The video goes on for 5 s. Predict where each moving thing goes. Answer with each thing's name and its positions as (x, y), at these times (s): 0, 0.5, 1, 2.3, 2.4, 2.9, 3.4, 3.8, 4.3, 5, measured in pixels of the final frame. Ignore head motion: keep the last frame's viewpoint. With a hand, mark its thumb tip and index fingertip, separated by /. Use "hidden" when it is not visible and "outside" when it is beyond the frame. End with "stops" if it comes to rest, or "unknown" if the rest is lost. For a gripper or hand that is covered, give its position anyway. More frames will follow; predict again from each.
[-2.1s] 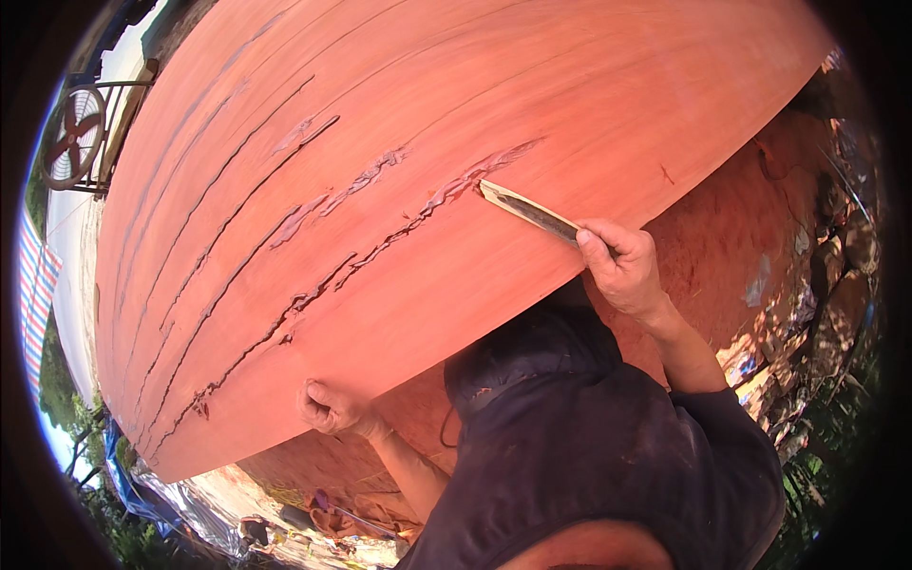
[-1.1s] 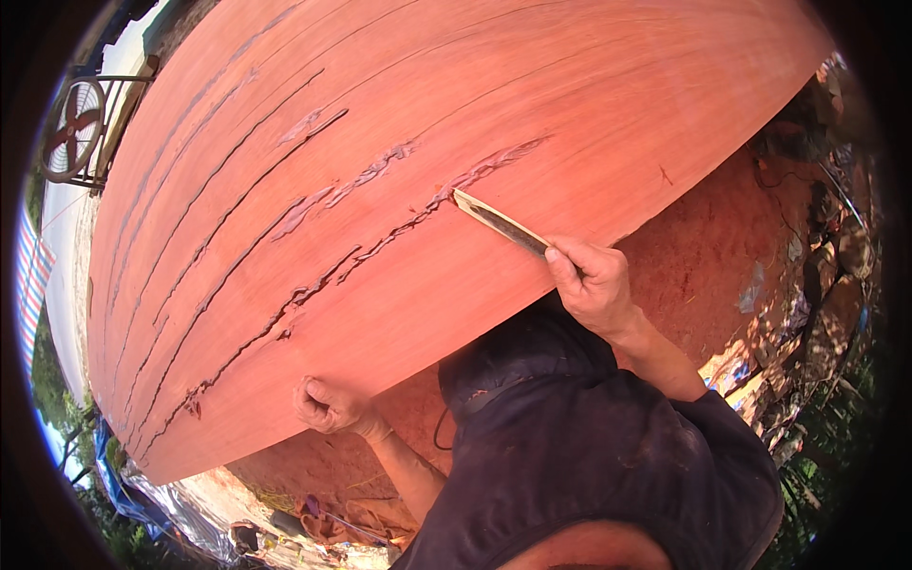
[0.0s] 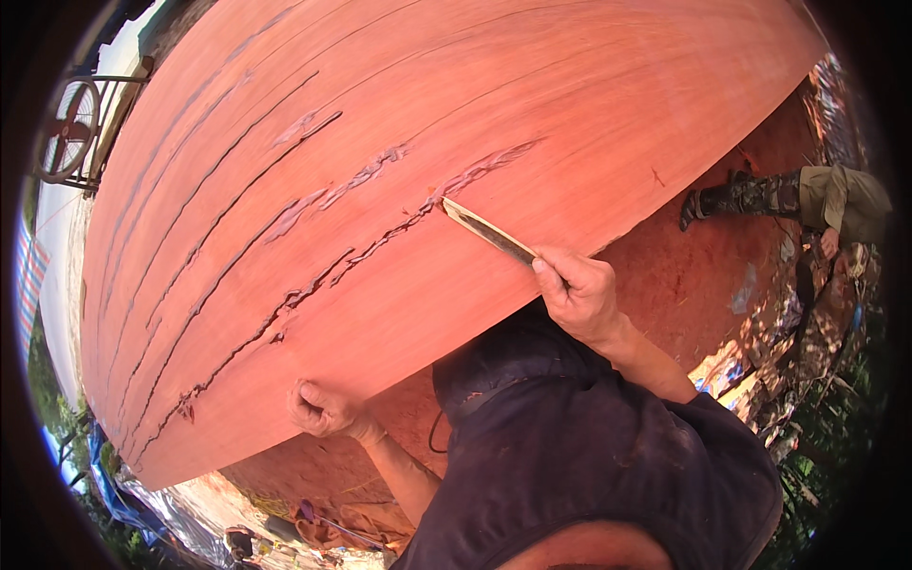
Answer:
flat bamboo spatula stick: (496, 237) (489, 246) (471, 237) (490, 196) (485, 190) (488, 175) (544, 162) (563, 140) (567, 132) (546, 101)
left hand: (299, 386)/(299, 382) (295, 375)/(299, 369) (306, 327)/(307, 320) (306, 386)/(307, 381) (306, 386)/(307, 381) (308, 389)/(311, 382) (386, 501)/(551, 393) unknown
right hand: (537, 261)/(534, 251) (529, 271)/(526, 263) (510, 268)/(510, 253) (542, 199)/(540, 195) (538, 186)/(536, 185) (545, 179)/(538, 180) (583, 196)/(569, 198) (597, 177)/(585, 175) (606, 167)/(587, 168) (593, 135)/(569, 136)

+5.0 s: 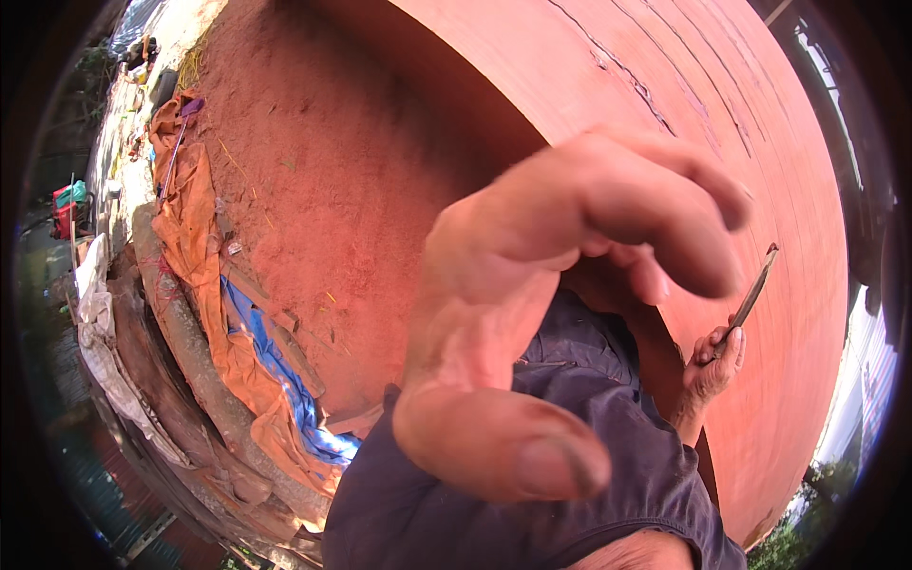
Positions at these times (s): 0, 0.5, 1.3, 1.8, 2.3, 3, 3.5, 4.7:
flat bamboo spatula stick: (752, 296) (720, 156) (792, 259) (792, 294) (774, 370) (758, 221) (750, 186) (777, 180)
left hand: (385, 520)/(607, 85) (282, 431)/(270, 304) outside unknown
right hand: (735, 332)/(729, 315) (731, 206)/(721, 197) (777, 298)/(769, 288) (771, 332)/(768, 318) (747, 392)/(750, 376) (761, 264)/(751, 254) (758, 225)/(763, 211) (791, 216)/(784, 204)

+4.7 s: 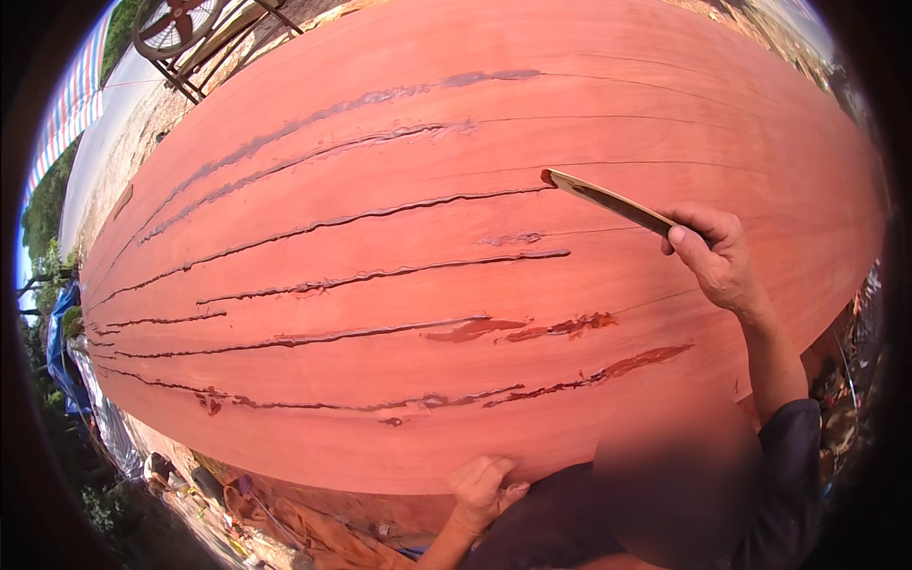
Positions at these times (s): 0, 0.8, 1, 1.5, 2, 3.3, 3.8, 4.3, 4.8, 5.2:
flat bamboo spatula stick: (617, 204) (633, 173) (654, 248) (610, 248) (591, 243) (599, 232) (629, 231) (601, 244) (626, 241) (609, 220)
right hand: (673, 229)/(652, 217) (685, 216)/(652, 195) (696, 270)/(674, 269) (656, 266)/(638, 254) (636, 259)/(623, 246) (639, 231)/(624, 237) (672, 224)/(660, 232) (655, 264)/(648, 256) (674, 258)/(663, 249) (648, 215)/(642, 230)

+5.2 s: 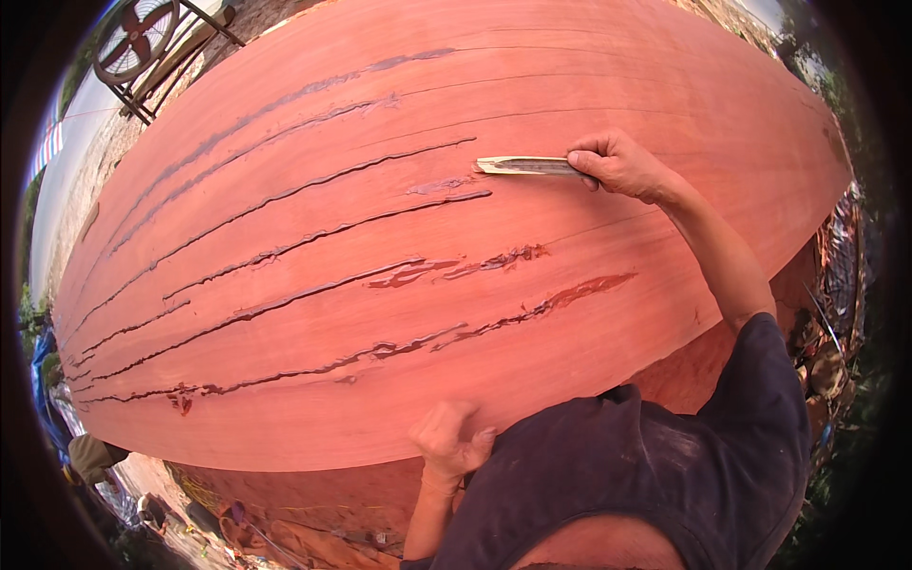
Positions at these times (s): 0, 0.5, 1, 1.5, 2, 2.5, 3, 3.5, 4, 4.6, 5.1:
flat bamboo spatula stick: (532, 167) (504, 168) (513, 176) (550, 167) (530, 174) (562, 179) (646, 171) (659, 155) (660, 152) (655, 141) (644, 134)
left hand: (498, 423)/(471, 408) (498, 422)/(470, 410) (495, 423)/(471, 409) (496, 423)/(470, 408) (493, 423)/(470, 407) (490, 423)/(468, 408) (494, 418)/(471, 408) (493, 413)/(467, 411) (467, 416)/(438, 414) (469, 417)/(437, 412) (459, 405)/(431, 406)
right hand: (567, 156)/(565, 173) (549, 161)/(544, 161) (575, 174)/(552, 169) (601, 177)/(586, 165) (583, 176)/(573, 171) (611, 191)/(606, 180) (663, 199)/(656, 200) (677, 186)/(670, 196) (678, 184)/(670, 191) (677, 171)/(671, 186) (666, 159)/(662, 178)

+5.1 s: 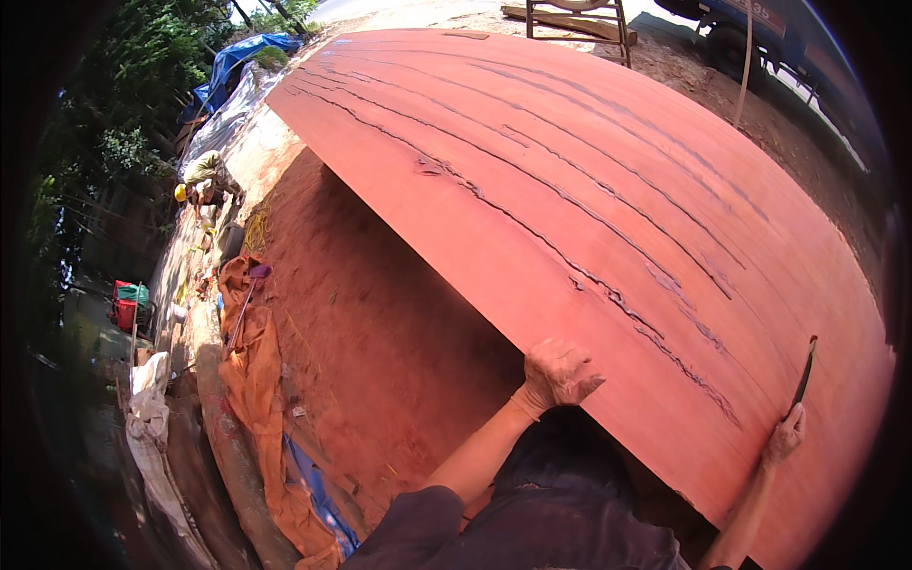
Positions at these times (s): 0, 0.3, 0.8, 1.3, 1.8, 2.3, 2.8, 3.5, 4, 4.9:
flat bamboo spatula stick: (804, 376) (803, 372) (765, 339) (615, 307) (641, 335) (656, 365) (547, 183) (467, 138) (484, 152) (423, 128)
left hand: (608, 373)/(583, 360) (608, 366)/(582, 355) (538, 390)/(548, 360) (359, 224)/(363, 223) (341, 159)/(340, 162) (341, 163)/(346, 164) (337, 164)/(346, 169) (340, 165)/(348, 167) (347, 159)/(352, 164) (350, 161)/(353, 164)
right hand: (800, 404)/(787, 416) (800, 400)/(788, 409) (753, 387)/(745, 373) (606, 340)/(591, 346) (622, 363)/(604, 370) (633, 388)/(620, 394) (539, 191)/(542, 199) (471, 139)/(476, 142) (489, 150)/(493, 152) (430, 127)/(431, 126)

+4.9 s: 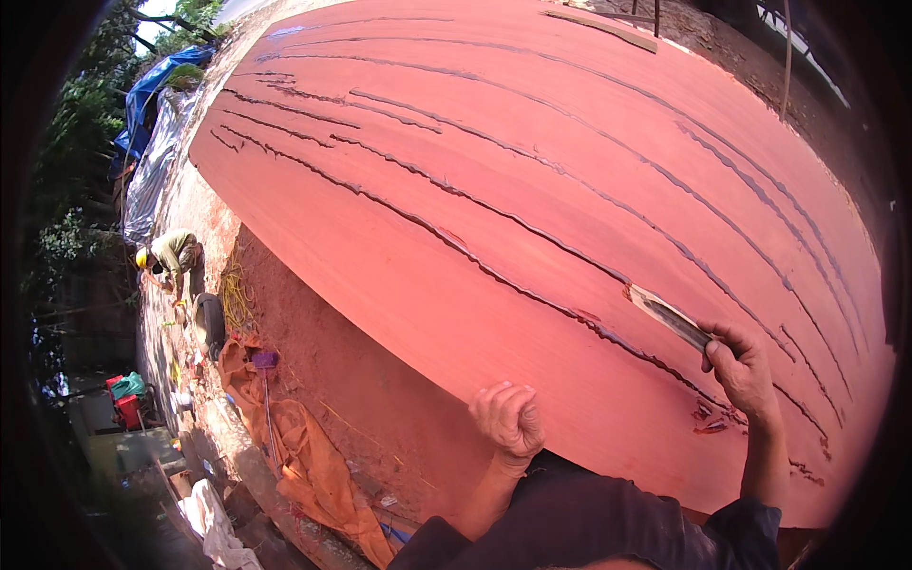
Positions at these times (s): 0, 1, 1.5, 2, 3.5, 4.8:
flat bamboo spatula stick: (673, 319) (697, 339) (653, 296) (545, 235) (504, 182) (498, 121)
left hand: (533, 398)/(531, 391) (537, 427)/(518, 392) (361, 286)/(346, 270) (346, 271)/(336, 253) (345, 282)/(340, 270) (344, 279)/(340, 267)
right hand: (712, 347)/(700, 330) (733, 370)/(722, 353) (689, 333)/(677, 314) (577, 267)/(569, 251) (534, 200)/(526, 195) (527, 125)/(524, 127)

